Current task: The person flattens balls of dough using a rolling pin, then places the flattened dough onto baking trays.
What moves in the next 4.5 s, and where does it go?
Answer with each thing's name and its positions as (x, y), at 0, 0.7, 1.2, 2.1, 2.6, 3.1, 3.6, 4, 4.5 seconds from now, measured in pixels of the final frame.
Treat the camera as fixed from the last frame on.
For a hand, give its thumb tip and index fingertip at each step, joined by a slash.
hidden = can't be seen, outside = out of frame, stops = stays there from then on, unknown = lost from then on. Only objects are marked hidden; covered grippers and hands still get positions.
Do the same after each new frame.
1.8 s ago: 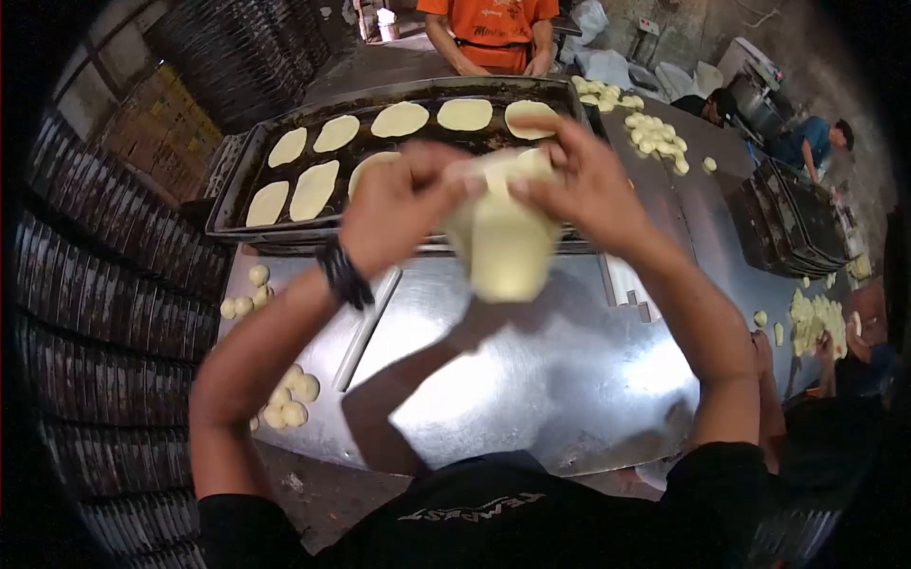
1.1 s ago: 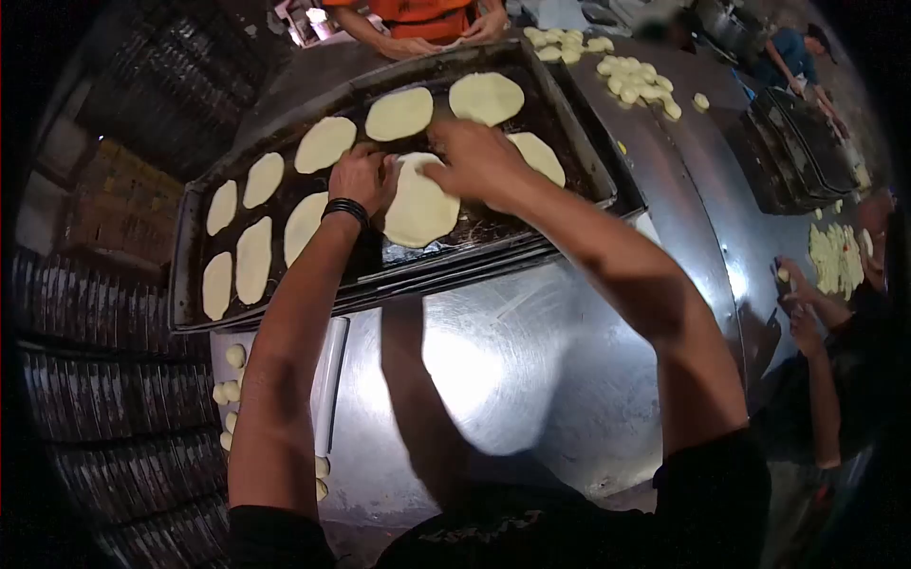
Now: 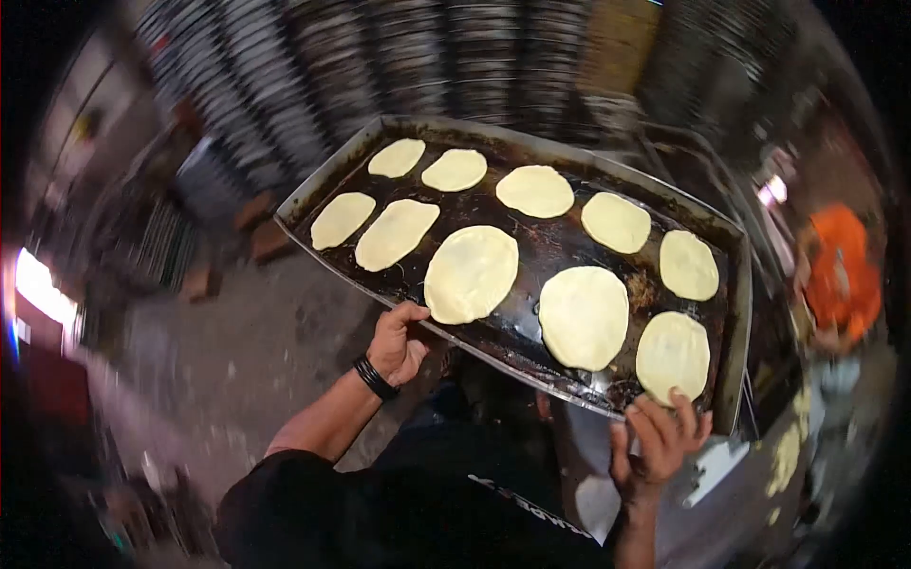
flattened dough piece: (584, 316) (386, 426) (366, 500) hidden hidden hidden (96, 392) (87, 411) (81, 428)
dark metal baking tray: (524, 253) (375, 485) (399, 529) (189, 434) (123, 396) (114, 385) (94, 394) (88, 413) (79, 430)
left hand: (420, 308)/(440, 302) (385, 509)/(386, 499) (386, 543)/(392, 537) (190, 456)/(193, 447) (114, 394)/(118, 398) (103, 402)/(108, 399) (83, 391)/(87, 389) (80, 412)/(82, 411) (72, 427)/(74, 427)
right hand: (623, 425)/(631, 421) (554, 352)/(555, 349) (427, 283)/(430, 281) (201, 249)/(206, 239) (93, 313)/(95, 313) (113, 294)/(116, 288) (70, 336)/(71, 335) (77, 354)/(79, 353) (64, 375)/(65, 374)

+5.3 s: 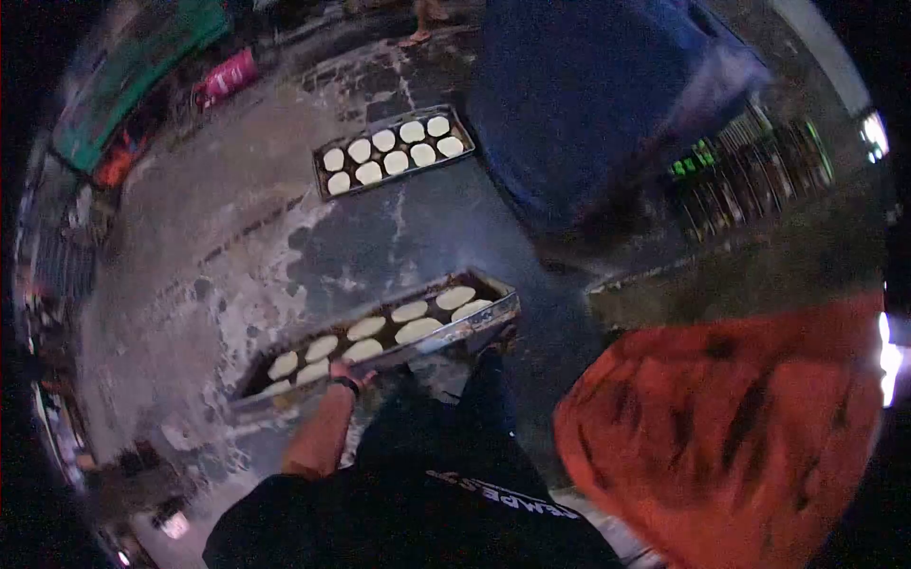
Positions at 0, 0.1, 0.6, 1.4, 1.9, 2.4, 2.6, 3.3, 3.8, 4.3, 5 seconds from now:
flattened dough piece: (419, 330) (437, 301) (455, 215) (443, 214) (443, 214) (443, 214) (443, 214) hidden hidden hidden hidden
dark metal baking tray: (373, 340) (387, 307) (417, 206) (410, 210) (410, 210) (410, 210) (410, 210) hidden hidden hidden hidden
left hand: (345, 358)/(357, 356) (365, 323)/(373, 324) (412, 224)/(415, 224) (442, 221)/(451, 222) (412, 459)/(425, 459) (470, 518)/(468, 517) (398, 562)/(399, 561) outside outside outside outside
right hand: (540, 476)/(538, 472) (581, 425)/(578, 421) (591, 362)/(590, 368) (468, 195)/(471, 196) (597, 274)/(586, 286) (421, 339)/(428, 343) (365, 384)/(373, 378) (178, 536)/(179, 533) (193, 521)/(196, 515) outside/(168, 566) (150, 539)/(149, 535)

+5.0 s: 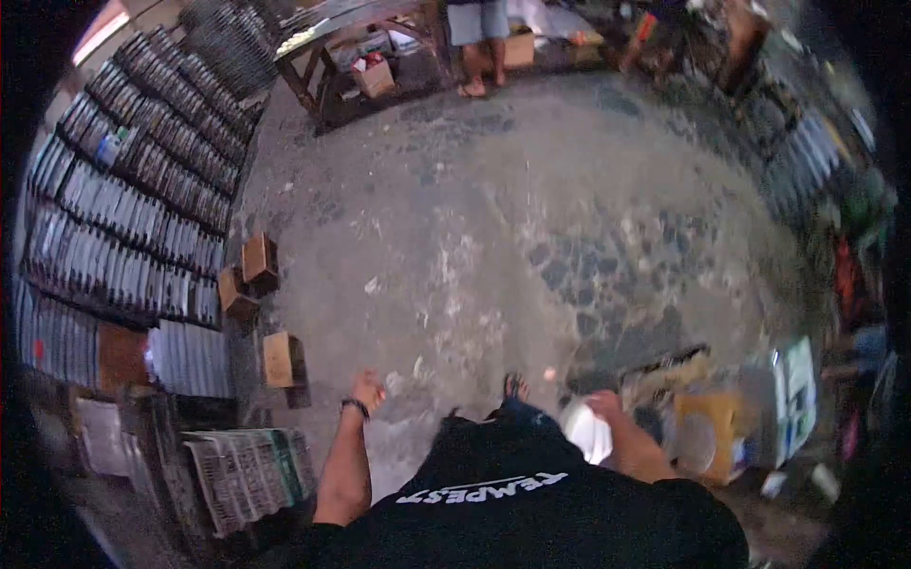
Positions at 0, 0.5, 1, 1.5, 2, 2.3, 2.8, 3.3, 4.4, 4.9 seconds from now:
white rolling pin: hidden hidden (318, 26) (318, 26) (318, 26) (318, 26) (318, 26) (318, 26) (358, 16) (350, 23)
pale dough piece: hidden hidden hidden (312, 33) (312, 33) (312, 33) (312, 34) (354, 12) stops
left hand: (374, 383)/(379, 384) (368, 325)/(367, 332) (360, 110)/(364, 114) (346, 146)/(346, 153) (326, 46)/(326, 49) (313, 45)/(317, 48) (307, 34)/(306, 32) (348, 11)/(346, 12) (354, 18)/(350, 17) (341, 20)/(336, 20)
right hand: (584, 409)/(590, 405) (514, 224)/(520, 227) (504, 163)/(507, 164) (432, 64)/(434, 67) (380, 33)/(385, 35) (322, 17)/(324, 21) (314, 33)/(314, 32) (354, 10)/(356, 10) (367, 10)/(365, 8) (350, 14)/(350, 11)

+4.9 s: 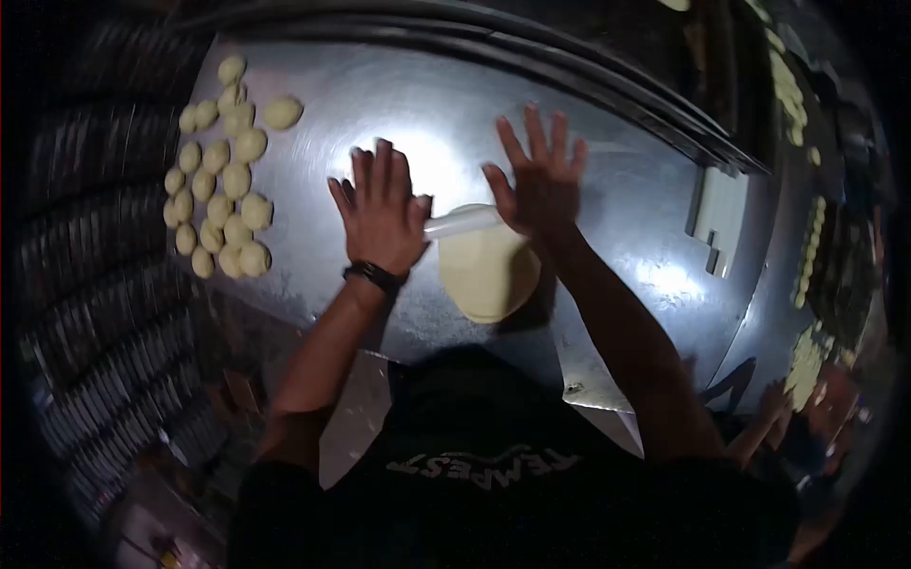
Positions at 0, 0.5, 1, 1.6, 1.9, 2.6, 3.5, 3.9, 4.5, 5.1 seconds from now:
white rolling pin: (463, 222) (493, 301) (476, 259) (396, 143) (367, 100) (367, 100) (367, 100) (367, 100) (373, 77) (474, 302)
pale dough piece: (488, 265) (490, 265) (488, 277) (483, 268) (492, 280) hidden outside stops
pale dough piece: (282, 112) (282, 112) (282, 112) (282, 112) (282, 112) (282, 112) (270, 121) (279, 133) (490, 265) (487, 280)
left hand: (420, 204)/(402, 159) (465, 327)/(447, 288) (434, 269)/(414, 229) (362, 225)/(349, 188) (461, 262)/(442, 201) unknown
right hand: (495, 170)/(507, 126) (544, 268)/(543, 239) (512, 231)/(521, 187) (481, 205)/(486, 172) (495, 226)/(498, 228) unknown

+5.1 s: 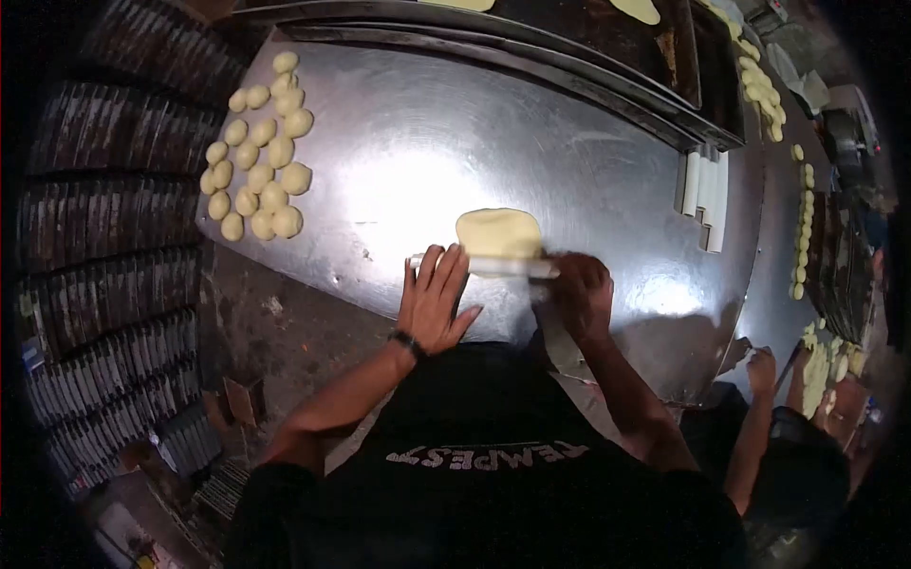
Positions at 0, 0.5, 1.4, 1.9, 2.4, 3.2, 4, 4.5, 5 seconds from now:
white rolling pin: (487, 266) (475, 168) (470, 236) (375, 117) (375, 117) (375, 117) (375, 117) (398, 120) (496, 271)
pale dough piece: (500, 236) (493, 217) (497, 236) (506, 247) outside outside stops
pale dough piece: (285, 63) (285, 63) (285, 63) (285, 63) (285, 63) hidden (506, 231) (503, 230) (503, 242)
left hand: (478, 298)/(462, 248) (436, 143)/(423, 113) (421, 278)/(418, 255) (485, 245)/(482, 237) outside outside (481, 228)/(479, 217) (372, 167)/(359, 140) (477, 310)/(466, 263)
right hand: (559, 275)/(559, 255) (506, 110)/(516, 87) (554, 210)/(550, 189) (509, 180)/(512, 184) unknown

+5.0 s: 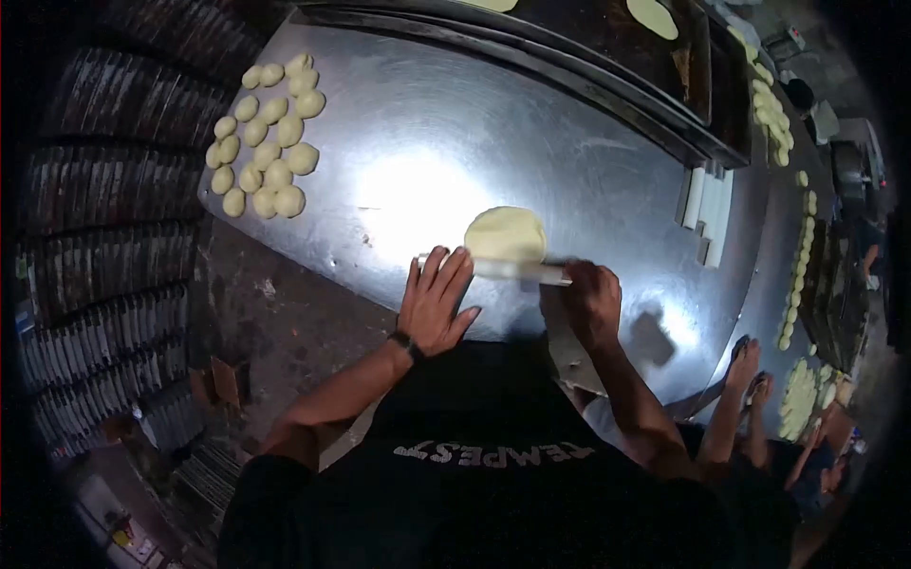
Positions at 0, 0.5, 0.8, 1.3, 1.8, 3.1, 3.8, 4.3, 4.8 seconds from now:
white rolling pin: (495, 267) (482, 162) (492, 227) (454, 211) (399, 98) (399, 98) (399, 98) (399, 98) (439, 126)
pale dough piece: (505, 239) (502, 217) (506, 218) (508, 237) (533, 252) (648, 70) stops
pale dough piece: (309, 104) (309, 104) (309, 104) (309, 104) (309, 104) hidden (316, 101) (527, 241) (530, 245)
left hand: (474, 304)/(468, 257) (449, 137)/(443, 103) (460, 238)/(452, 197) (412, 263)/(407, 236) (522, 247)/(519, 236) outside (214, 169)/(226, 163) (467, 198)/(467, 191) (394, 171)/(386, 144)
right hand: (566, 289)/(571, 260) (516, 104)/(532, 77) (533, 168)/(540, 137) (565, 202)/(570, 176) (574, 190)/(564, 199) (654, 10)/(650, 5) (307, 100)/(318, 89) (544, 200)/(555, 198) (606, 202)/(601, 181)

